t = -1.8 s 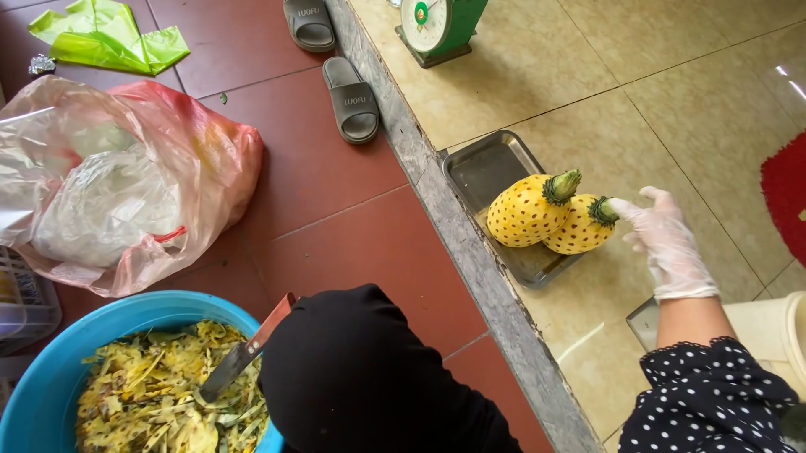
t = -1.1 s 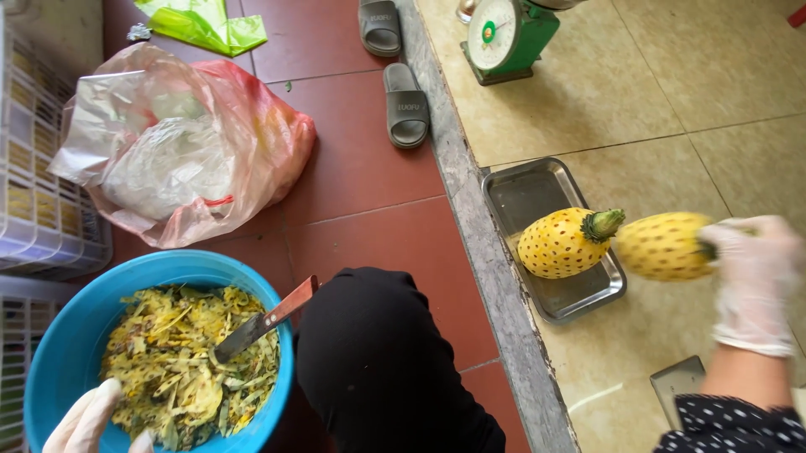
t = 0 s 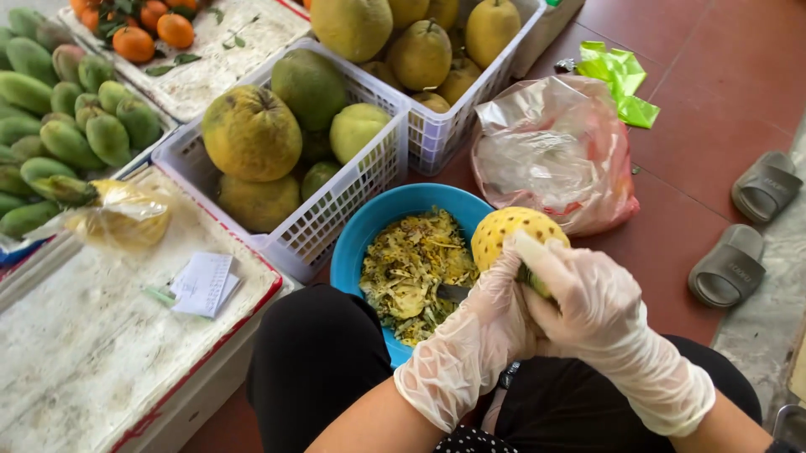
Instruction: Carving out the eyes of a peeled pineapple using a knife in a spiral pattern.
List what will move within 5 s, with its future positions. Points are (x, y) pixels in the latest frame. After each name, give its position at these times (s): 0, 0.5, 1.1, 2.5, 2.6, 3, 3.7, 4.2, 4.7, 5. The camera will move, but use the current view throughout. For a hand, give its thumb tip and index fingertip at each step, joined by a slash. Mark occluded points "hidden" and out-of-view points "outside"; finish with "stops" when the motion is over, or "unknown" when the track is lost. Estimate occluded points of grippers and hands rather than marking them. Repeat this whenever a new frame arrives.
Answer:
peeled pineapple with green stem: (516, 243) (507, 233) (513, 248) (480, 143) (483, 147) (501, 179) (451, 165) (450, 173) (507, 236) (543, 233)
knife with wooden handle: (458, 294) (458, 294) hidden (559, 273) (581, 263) (641, 204) (552, 293) (553, 272) (524, 270) (547, 260)
left hand: (505, 229)/(574, 260) (530, 289)/(548, 293) (496, 316)/(494, 300) (464, 216)/(465, 202) (466, 220)/(465, 207) (459, 244)/(468, 211) (429, 233)/(433, 210) (409, 220)/(400, 201) (433, 199)/(452, 183) (420, 235)/(399, 130)
right hand: (525, 270)/(522, 234) (546, 363)/(542, 297) (574, 248)/(546, 238) (567, 263)/(524, 283) (597, 256)/(537, 276) (624, 222)/(570, 214) (549, 308)/(508, 314) (550, 278)/(507, 293) (546, 239)/(497, 248) (558, 236)/(500, 246)

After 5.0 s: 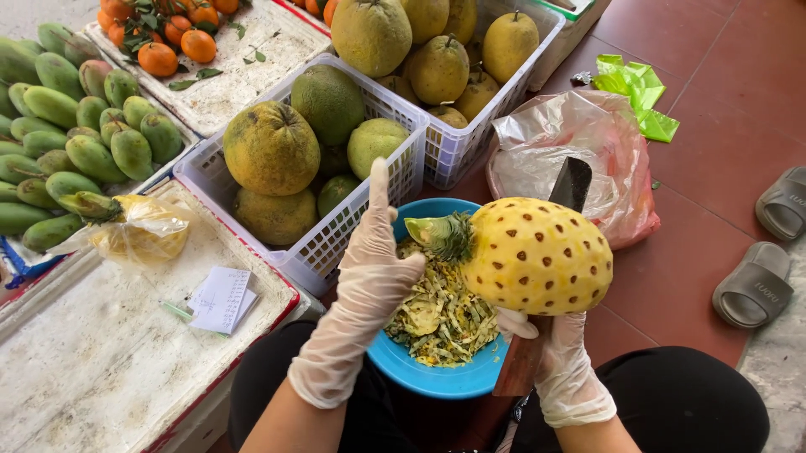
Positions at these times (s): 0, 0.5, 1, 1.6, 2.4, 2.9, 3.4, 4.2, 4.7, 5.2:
peeled pineapple with green stem: (534, 257) (520, 246) (436, 220) (429, 220) (419, 214) (431, 228) (425, 228) (432, 232) (440, 225) (433, 222)
knife with wooden handle: (542, 283) (544, 281) (558, 349) (506, 320) (488, 311) (483, 306) (516, 305) (509, 302) (518, 282) (504, 314)
left hand: (406, 267)/(380, 163) (457, 223)/(469, 184) (363, 197)/(388, 191) (358, 194)/(385, 193) (356, 192)/(383, 168) (366, 198)/(386, 186) (365, 196)/(376, 191) (376, 196)/(399, 181) (378, 191)/(406, 176) (368, 185)/(389, 185)
right hand: (549, 261)/(491, 272) (555, 258)/(483, 272) (546, 340)/(510, 322) (511, 349)/(499, 346) (492, 336)/(486, 347) (492, 343)/(482, 347) (553, 321)/(485, 382) (538, 313)/(479, 376) (546, 295)/(487, 346) (507, 344)/(518, 340)

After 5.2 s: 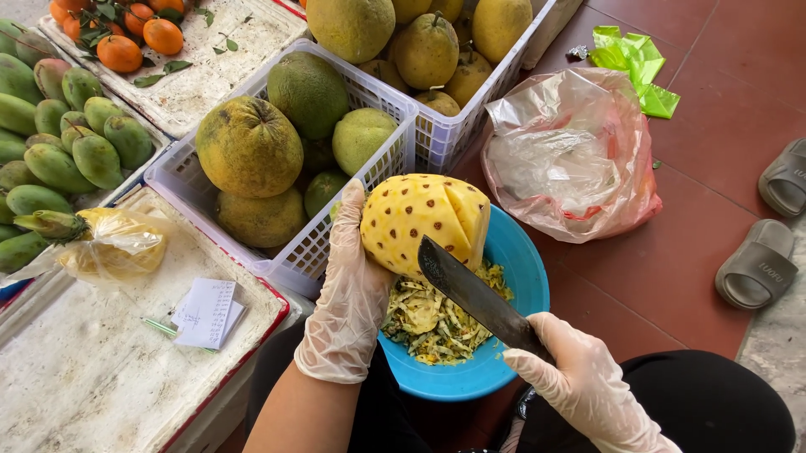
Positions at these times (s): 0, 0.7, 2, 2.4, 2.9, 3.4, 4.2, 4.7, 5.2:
peeled pineapple with green stem: (424, 225) (429, 225) (439, 230) (440, 232) (443, 233) (443, 238) (431, 218) (445, 225) (448, 232)
knife with wooden handle: (504, 321) (506, 315) (512, 308) (516, 310) (512, 311) (497, 301) (494, 312) (492, 311) (482, 312)
left hand: (351, 188)/(375, 186) (367, 193)/(377, 195) (381, 185)/(389, 185) (382, 187)/(390, 187) (385, 187)/(393, 188) (380, 189)/(396, 191) (354, 202)/(379, 183) (371, 210)/(394, 180) (370, 211)/(398, 184)
right hand: (509, 355)/(519, 346) (507, 343)/(523, 334) (533, 323)/(500, 369) (537, 327)/(504, 368) (531, 328)/(506, 370) (510, 307)/(484, 355) (491, 342)/(492, 349) (490, 337)/(482, 348) (488, 349)/(485, 354)

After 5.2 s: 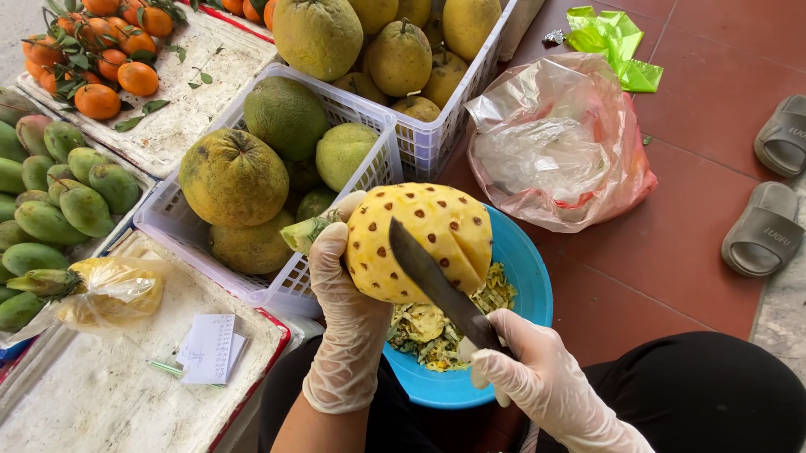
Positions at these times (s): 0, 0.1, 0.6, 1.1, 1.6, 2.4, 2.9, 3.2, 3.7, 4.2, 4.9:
peeled pineapple with green stem: (418, 243) (418, 242) (423, 242) (407, 237) (411, 237) (421, 243) (411, 232) (402, 230) (402, 230) (410, 231) (415, 234)
knife with wooden handle: (466, 317) (465, 316) (461, 308) (487, 314) (481, 308) (484, 304) (533, 297) (499, 336) (515, 358) (467, 325) (461, 316)
left hand: (335, 233)/(361, 201) (338, 237)/(364, 201) (345, 238)/(364, 200) (333, 220)/(357, 197) (336, 223)/(357, 199) (347, 235)/(371, 197) (350, 233)/(356, 194) (341, 228)/(346, 194) (338, 227)/(345, 197) (341, 219)/(356, 206) (342, 229)/(359, 208)
right hand: (474, 356)/(476, 358) (476, 354)/(476, 362) (467, 344)/(461, 340) (509, 322)/(464, 384) (503, 318)/(457, 378) (509, 312)/(456, 375) (550, 324)/(489, 365) (522, 352)/(488, 398) (532, 376)/(511, 426) (473, 357)/(478, 369) (463, 347)/(469, 353)

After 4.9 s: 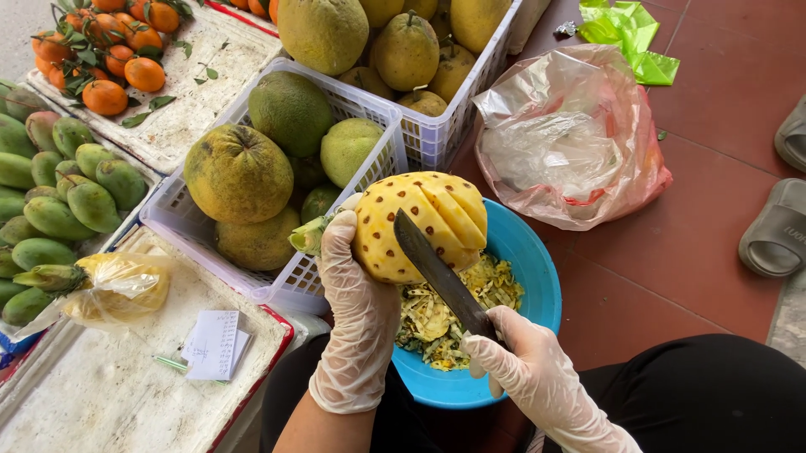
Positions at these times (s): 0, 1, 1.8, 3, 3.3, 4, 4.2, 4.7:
peeled pineapple with green stem: (419, 226) (424, 222) (434, 227) (429, 228) (436, 224) (445, 226) (450, 229) (467, 229)
knife with wooden handle: (467, 310) (485, 308) (480, 293) (534, 298) (491, 312) (471, 307) (467, 303) (473, 293)
left hand: (345, 222)/(362, 201) (351, 210)/(365, 194) (363, 215)/(368, 196) (393, 214)/(381, 192) (380, 208)/(369, 196) (376, 214)/(385, 203) (382, 219)/(382, 203) (407, 227)/(400, 200)
right hand: (469, 341)/(475, 346) (507, 310)/(459, 375) (501, 291)/(456, 357) (536, 301)/(500, 343) (493, 339)/(481, 355) (472, 333)/(469, 354) (472, 332)/(468, 352) (477, 320)/(462, 348)

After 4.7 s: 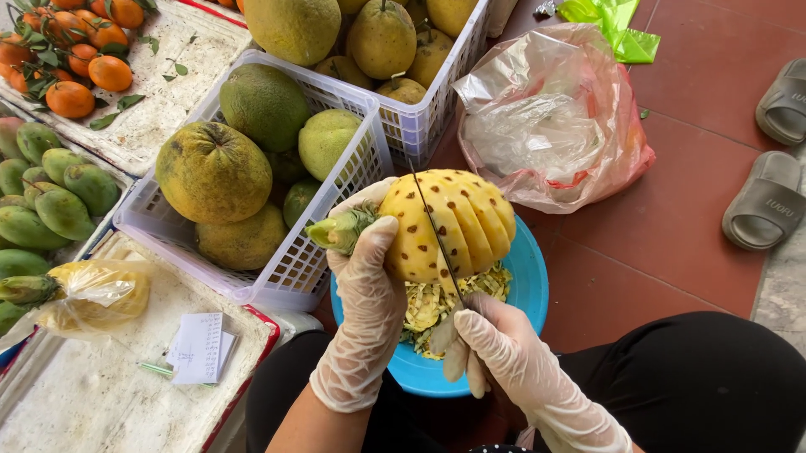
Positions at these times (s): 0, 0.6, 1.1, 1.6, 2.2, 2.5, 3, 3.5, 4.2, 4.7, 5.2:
peeled pineapple with green stem: (445, 225) (436, 229) (438, 230) (443, 231) (452, 233) (454, 233) (460, 248) (450, 249) (438, 308) (451, 319) (451, 291)
knife with wooden handle: (456, 289) (477, 314) (473, 311) (473, 304) (473, 287) (477, 288) (490, 297) (501, 345) (533, 361) (545, 385) (531, 376)
left hand: (382, 226)/(375, 198) (365, 213)/(374, 200) (369, 217)/(366, 207) (378, 222)/(375, 205) (393, 221)/(389, 203) (394, 223)/(389, 203) (422, 237)/(410, 204) (393, 240)/(381, 215) (429, 282)/(408, 259) (439, 296)/(418, 273) (391, 280)/(382, 267)
right hand: (460, 317)/(447, 346) (500, 315)/(451, 379) (492, 312)/(448, 373) (491, 300)/(443, 360) (492, 279)/(446, 337) (494, 278)/(447, 334) (514, 289)/(458, 343) (521, 353)/(478, 402) (540, 351)/(512, 407) (562, 365)/(524, 438) (534, 377)/(508, 405)

